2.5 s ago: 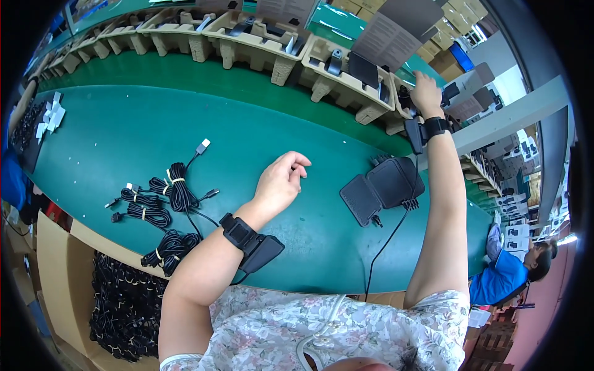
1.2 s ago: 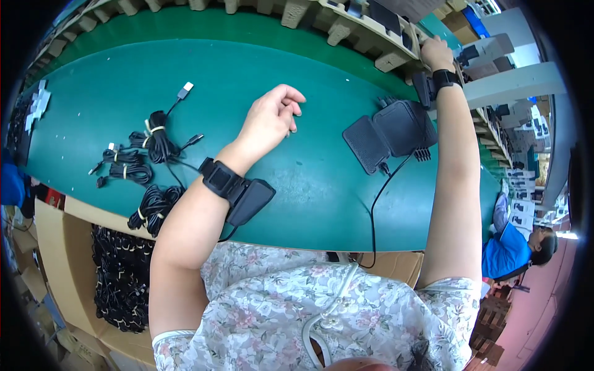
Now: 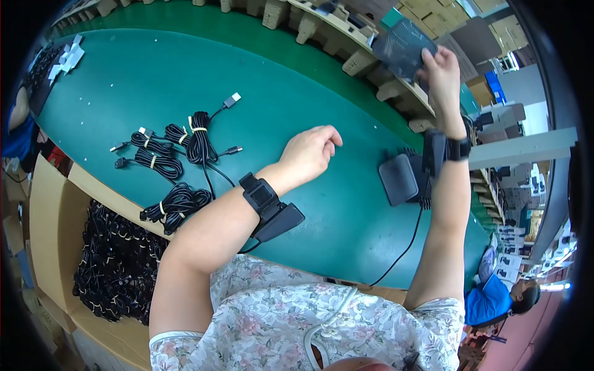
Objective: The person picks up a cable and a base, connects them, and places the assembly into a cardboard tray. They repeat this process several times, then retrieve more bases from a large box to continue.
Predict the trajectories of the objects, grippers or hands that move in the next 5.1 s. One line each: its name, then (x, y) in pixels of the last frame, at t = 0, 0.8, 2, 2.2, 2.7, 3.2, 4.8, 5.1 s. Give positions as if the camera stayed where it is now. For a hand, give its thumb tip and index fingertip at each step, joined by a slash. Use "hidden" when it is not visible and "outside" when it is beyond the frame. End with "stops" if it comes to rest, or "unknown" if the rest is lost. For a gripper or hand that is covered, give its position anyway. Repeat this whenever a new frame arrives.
coiled black USB cable: (200, 137) (200, 137) (363, 141) (351, 184) (453, 69) hidden hidden hidden
flat black base: (404, 49) (330, 13) hidden hidden hidden hidden hidden hidden
left hand: (328, 145)/(335, 145) (335, 148)/(341, 144) (349, 151)/(358, 153) (348, 158)/(352, 170) (314, 141)/(314, 131) (309, 144)/(313, 135) unknown
right hand: (423, 50)/(430, 41) (338, 22)/(334, 11) (363, 141)/(373, 104) (350, 179)/(343, 151) (452, 77)/(451, 64) (417, 78)/(419, 77) (435, 82)/(434, 84) (431, 85)/(432, 87)

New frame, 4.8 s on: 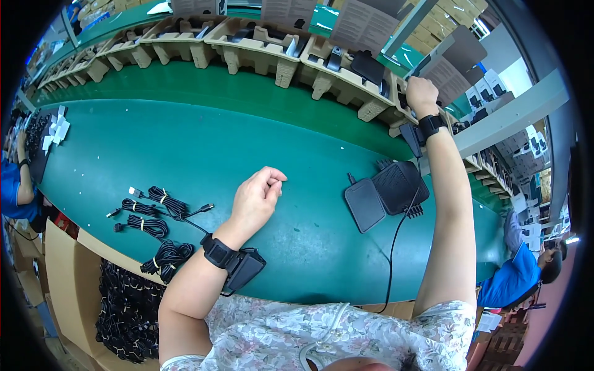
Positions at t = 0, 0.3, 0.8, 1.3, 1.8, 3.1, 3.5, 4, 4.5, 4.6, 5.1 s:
coiled black USB cable: (168, 201) (168, 201) (168, 201) (168, 201) (168, 201) (194, 162) (300, 130) (390, 96) hidden hidden hidden
flat black base: (364, 204) (364, 204) (364, 204) (318, 215) (338, 62) hidden hidden hidden hidden hidden hidden
right hand: (413, 87)/(413, 89) (411, 92)/(412, 94) (366, 184)/(380, 161) (328, 231)/(317, 196) (353, 37)/(348, 31) (210, 163)/(214, 158) (311, 136)/(312, 128) (385, 109)/(391, 92) (391, 73)/(395, 72) (388, 71)/(393, 73) (395, 76)/(403, 75)

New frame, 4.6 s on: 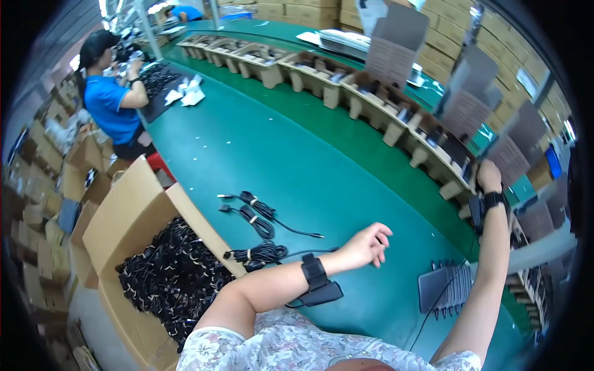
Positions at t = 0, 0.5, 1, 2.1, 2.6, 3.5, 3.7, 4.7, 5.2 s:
coiled black USB cable: (258, 205) (258, 205) (258, 205) (258, 205) (258, 205) (387, 240) (396, 237) hidden hidden
left hand: (382, 248)/(390, 235) (381, 248)/(390, 237) (380, 247)/(388, 238) (384, 250)/(390, 246) (398, 249)/(400, 244) (397, 246)/(399, 239) (398, 247)/(400, 241) (391, 254)/(391, 242) (396, 251)/(396, 242)
right hand: (477, 166)/(481, 168) (481, 171)/(487, 172) (483, 170)/(487, 170) (441, 276)/(452, 266) (275, 220)/(279, 206) (402, 238)/(406, 227) (397, 250)/(398, 232) (465, 154)/(468, 161) (472, 158)/(474, 159)

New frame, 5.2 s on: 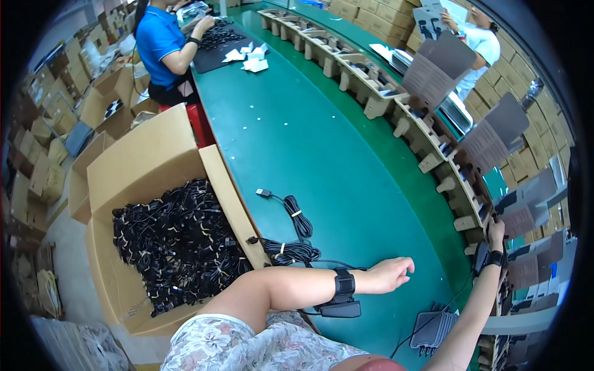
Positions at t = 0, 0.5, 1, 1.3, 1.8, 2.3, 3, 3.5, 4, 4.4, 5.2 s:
coiled black USB cable: (298, 216) (298, 216) (298, 216) (321, 204) (382, 223) (451, 234) (509, 202) (504, 175) hidden hidden hidden
left hand: (408, 281)/(411, 272) (412, 281)/(415, 276) (413, 278)/(416, 273) (411, 283)/(417, 280) (416, 272)/(422, 264) (418, 250)/(423, 245) (397, 257)/(406, 245) (393, 255)/(402, 243) (390, 250)/(398, 240) (388, 248)/(397, 239) (390, 252)/(398, 246)
right hand: (492, 219)/(493, 220) (500, 223)/(501, 225) (349, 197)/(358, 187) (322, 211)/(326, 198) (388, 219)/(388, 212) (453, 237)/(449, 234) (504, 209)/(510, 198) (502, 182)/(505, 172) (476, 169)/(475, 171) (470, 172)/(470, 172) (458, 259)/(473, 254)

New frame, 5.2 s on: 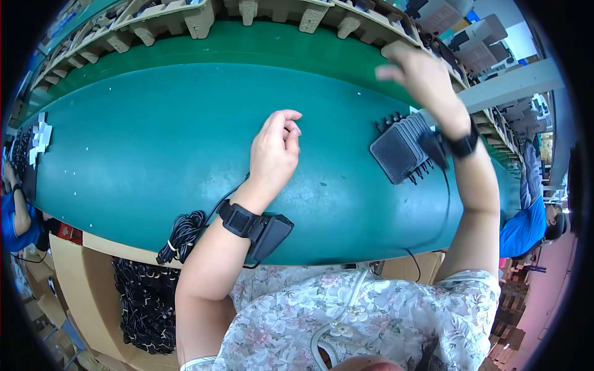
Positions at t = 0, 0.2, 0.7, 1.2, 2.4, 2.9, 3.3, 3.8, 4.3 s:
coiled black USB cable: (185, 231) (185, 231) (185, 231) (185, 231) (192, 198) (296, 130) (280, 117) (301, 106) (296, 113)
coiled black USB cable: (184, 246) (184, 246) (184, 246) (184, 246) (202, 206) (298, 143) (282, 127) hidden hidden
flat black base: (394, 154) (387, 149) (390, 109) (405, 14) hidden hidden hidden hidden hidden
flat black base: hidden hidden (395, 150) (395, 150) hidden hidden (401, 146) (387, 167) (346, 92)
left hand: (294, 133)/(296, 120) (293, 132)/(296, 120) (294, 129)/(298, 121) (294, 128)/(299, 124) (326, 139)/(323, 122) (300, 134)/(298, 111) (278, 125)/(274, 107) (310, 115)/(296, 101) (317, 120)/(308, 109)
right hand: (379, 77)/(393, 60) (381, 170)/(393, 135) (407, 101)/(409, 89) (416, 4)/(423, 8) (222, 189)/(196, 178) (330, 110)/(318, 92) (397, 156)/(406, 126) (383, 164)/(387, 134) (366, 94)/(365, 83)

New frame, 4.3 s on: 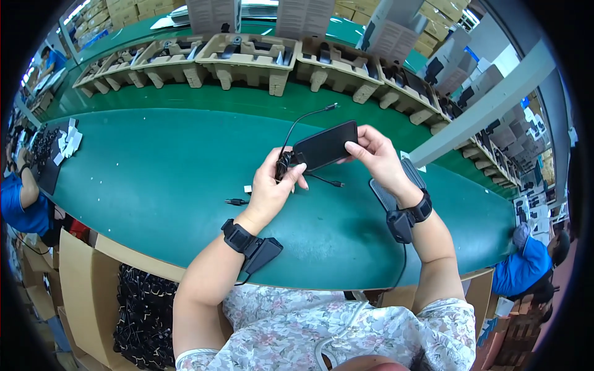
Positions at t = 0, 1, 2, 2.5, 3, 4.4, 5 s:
coiled black USB cable: (285, 164) (285, 145) (270, 129) (324, 42) (334, 47) hidden hidden
coiled black USB cable: hidden hidden (247, 185) hidden hidden hidden (247, 160)
flat black base: (384, 193) (384, 193) (384, 193) (384, 193) (384, 193) (384, 193) (361, 177)
left hand: (303, 170)/(297, 160) (289, 156)/(283, 140) (297, 165)/(300, 160) (270, 159)/(263, 139) (262, 160)/(259, 143) (254, 159)/(255, 148) (255, 172)/(245, 155)
right hand: (346, 146)/(346, 135) (348, 52)/(349, 42) (284, 136)/(278, 112) (337, 43)/(330, 32) (342, 46)/(347, 46) (337, 45)/(344, 44) (357, 199)/(371, 166)

